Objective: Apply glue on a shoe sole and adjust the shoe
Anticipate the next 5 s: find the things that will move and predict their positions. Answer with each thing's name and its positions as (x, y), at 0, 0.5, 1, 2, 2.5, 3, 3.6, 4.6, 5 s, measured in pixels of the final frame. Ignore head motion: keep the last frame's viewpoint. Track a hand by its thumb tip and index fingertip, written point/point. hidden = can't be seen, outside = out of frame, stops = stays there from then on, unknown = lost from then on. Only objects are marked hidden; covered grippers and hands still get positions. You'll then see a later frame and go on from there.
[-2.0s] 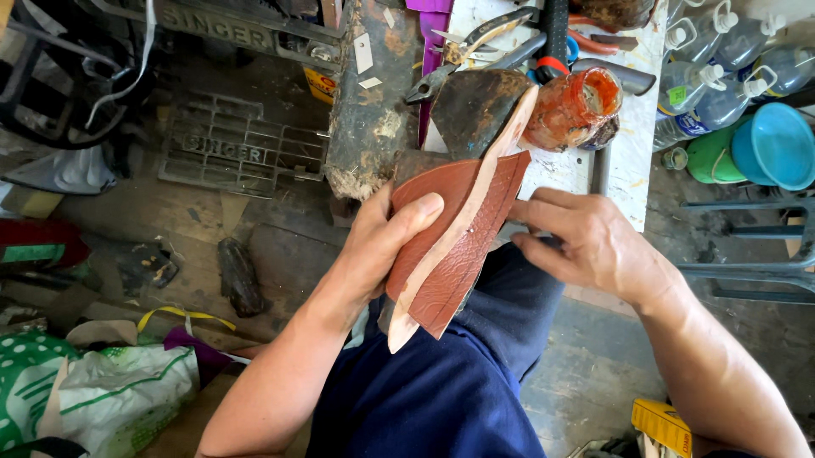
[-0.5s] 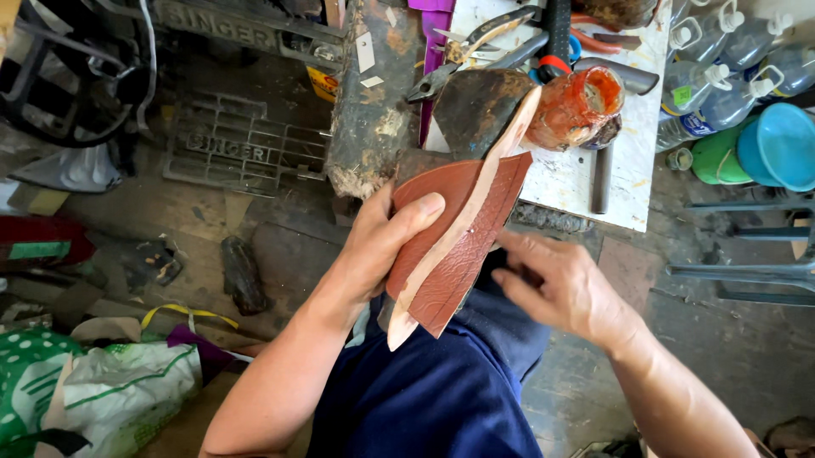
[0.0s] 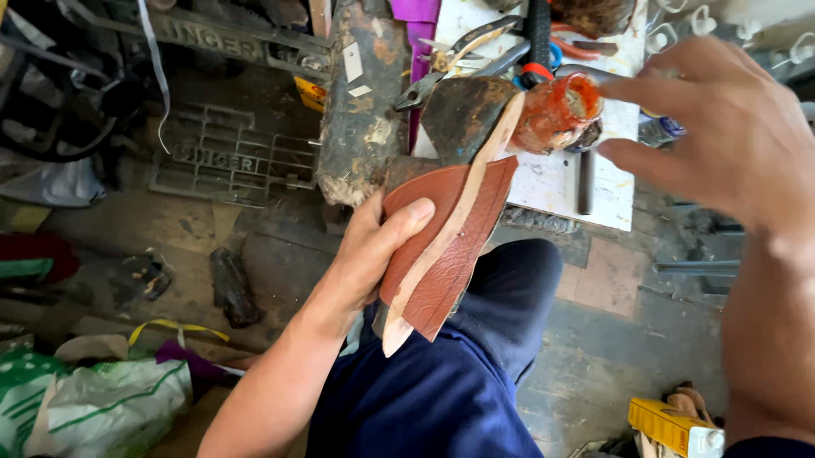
unfinished brown leather shoe on a last: (450, 219) (448, 218) (450, 216) (455, 218) (455, 217) (454, 216) (452, 216) (433, 105) (475, 84)
left hand: (426, 208)/(436, 193) (423, 207)/(432, 192) (424, 206)/(433, 188) (448, 205)/(443, 199) (449, 204)/(441, 200) (451, 202)/(442, 198) (449, 203)/(440, 200) (375, 73)/(446, 31) (443, 47)/(488, 38)
right hand: (609, 146)/(603, 80) (570, 156)/(577, 115) (633, 284)/(603, 235) (488, 291)/(475, 236) (485, 285)/(471, 265) (473, 301)/(468, 259) (474, 306)/(464, 292) (571, 164)/(566, 100) (621, 122)/(608, 98)

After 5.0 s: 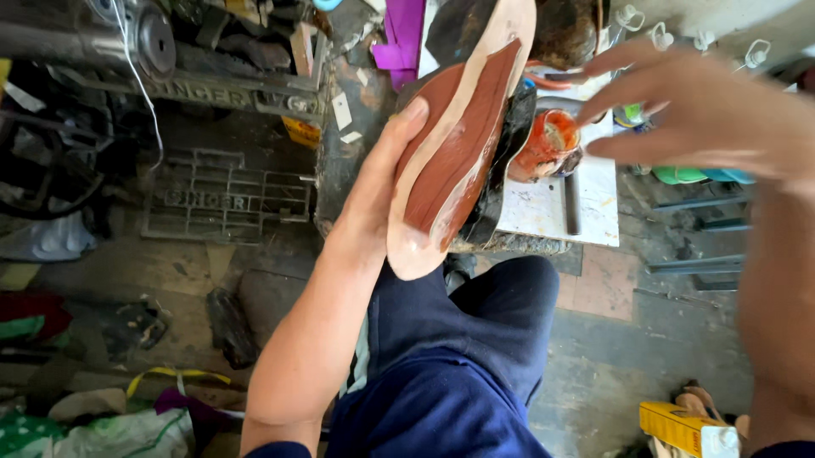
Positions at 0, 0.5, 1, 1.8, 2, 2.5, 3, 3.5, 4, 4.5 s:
unfinished brown leather shoe on a last: (458, 134) (463, 130) (470, 137) (476, 144) (477, 143) (479, 142) (468, 142) (466, 141) (464, 141) (469, 135)
left hand: (427, 106)/(466, 90) (434, 109)/(467, 83) (445, 117)/(472, 108) (451, 129)/(460, 112) (450, 128)/(457, 113) (452, 130)/(452, 114) (443, 123)/(461, 112) (441, 121)/(473, 83) (436, 123)/(461, 95) (441, 117)/(464, 92)
right hand: (596, 153)/(581, 130) (591, 224)/(577, 216) (530, 226)/(500, 207) (501, 257)/(486, 225) (511, 265)/(502, 241) (478, 269)/(481, 246) (513, 249)/(499, 217) (568, 213)/(574, 198) (547, 188)/(552, 150) (592, 242)/(580, 193)

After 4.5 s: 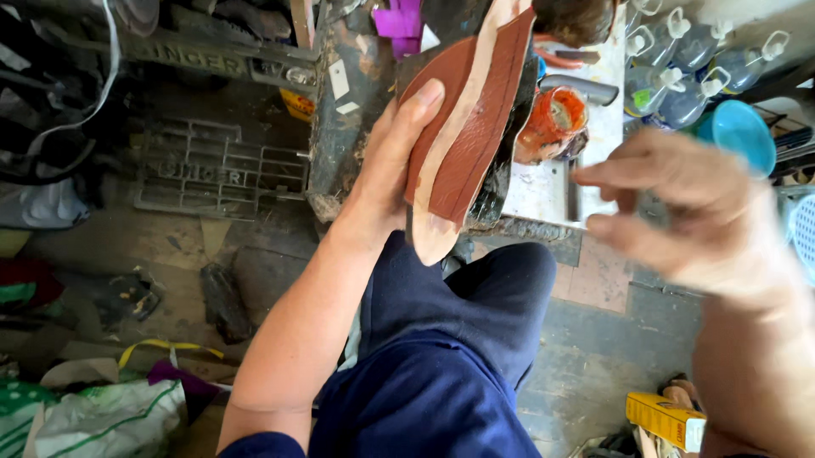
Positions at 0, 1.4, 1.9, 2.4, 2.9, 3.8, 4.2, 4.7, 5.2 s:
unfinished brown leather shoe on a last: (466, 112) (464, 116) (462, 116) (463, 116) (457, 112) (444, 115) (444, 121) (432, 217) (437, 232)
left hand: (436, 90)/(464, 66) (435, 90)/(469, 78) (431, 94)/(458, 71) (429, 96)/(450, 73) (449, 64)/(457, 56) (387, 85)/(445, 42) (373, 105)/(440, 65) (377, 193)/(431, 190) (390, 205)/(455, 181)
right hand: (589, 230)/(580, 178) (489, 258)/(474, 239) (497, 227)/(495, 186) (459, 248)/(473, 211) (409, 275)/(466, 204) (575, 178)/(550, 124) (576, 150)/(553, 127) (790, 191)/(743, 103) (552, 221)/(511, 170)

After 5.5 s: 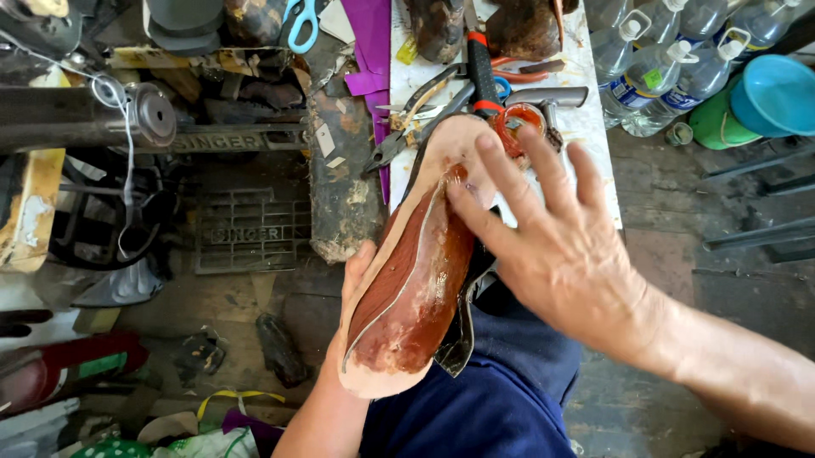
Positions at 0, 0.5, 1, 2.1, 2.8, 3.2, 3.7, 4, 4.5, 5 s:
left hand: (366, 245)/(427, 198) (370, 242)/(426, 191) (364, 238)/(418, 200) (364, 235)/(425, 215) (371, 233)/(428, 214) (371, 234)/(428, 206) (371, 231)/(426, 212) (372, 234)/(427, 210) (369, 234)/(432, 216) (381, 244)/(437, 215)
right hand: (518, 236)/(455, 185) (522, 229)/(448, 177) (504, 206)/(447, 179) (529, 180)/(474, 188) (526, 190)/(483, 187) (472, 268)/(454, 186) (463, 250)/(450, 176) (459, 247)/(442, 167) (480, 258)/(445, 191) (499, 239)/(465, 174)

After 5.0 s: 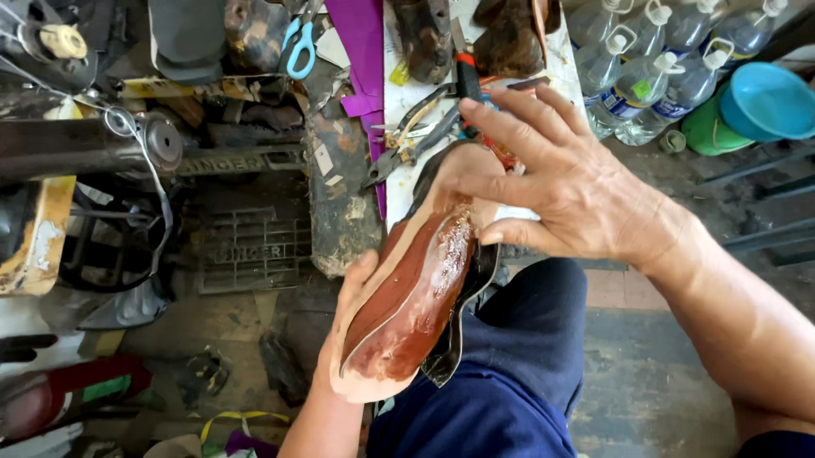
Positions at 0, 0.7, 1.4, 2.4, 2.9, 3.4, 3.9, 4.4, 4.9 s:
unfinished brown leather shoe on a last: (415, 274) (409, 263) (409, 265) (404, 266) (412, 257) (409, 257) (409, 255) (402, 256) (406, 251)
left hand: (375, 252)/(429, 224) (368, 242)/(429, 207) (367, 243)/(426, 214) (366, 235)/(424, 193) (368, 237)/(425, 216) (363, 233)/(412, 209) (365, 232)/(417, 209) (362, 231)/(415, 189) (364, 226)/(413, 199)
right hand: (487, 244)/(454, 184) (473, 292)/(444, 208) (471, 294)/(438, 217) (457, 318)/(422, 231) (512, 182)/(498, 146) (525, 192)/(523, 150) (540, 203)/(523, 199) (512, 235)/(424, 211) (515, 233)/(433, 188)

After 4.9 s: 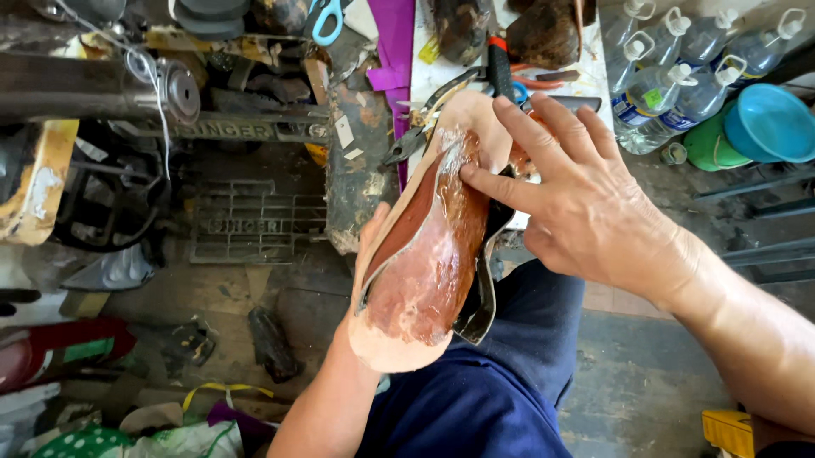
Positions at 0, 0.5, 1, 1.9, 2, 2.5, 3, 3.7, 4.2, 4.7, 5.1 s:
left hand: (390, 203)/(440, 181) (390, 204)/(444, 180) (391, 204)/(441, 181) (395, 202)/(453, 166) (392, 202)/(449, 163) (393, 203)/(455, 164) (394, 204)/(457, 181) (393, 204)/(462, 176) (393, 205)/(439, 188) (387, 202)/(439, 184) (390, 203)/(437, 171)
right hand: (544, 224)/(471, 169) (541, 215)/(463, 170) (541, 198)/(460, 160) (518, 214)/(440, 216) (515, 220)/(437, 224) (517, 239)/(440, 233) (539, 266)/(456, 244) (535, 255)/(446, 228) (571, 181)/(532, 136) (563, 148)/(546, 129) (612, 217)/(579, 174)

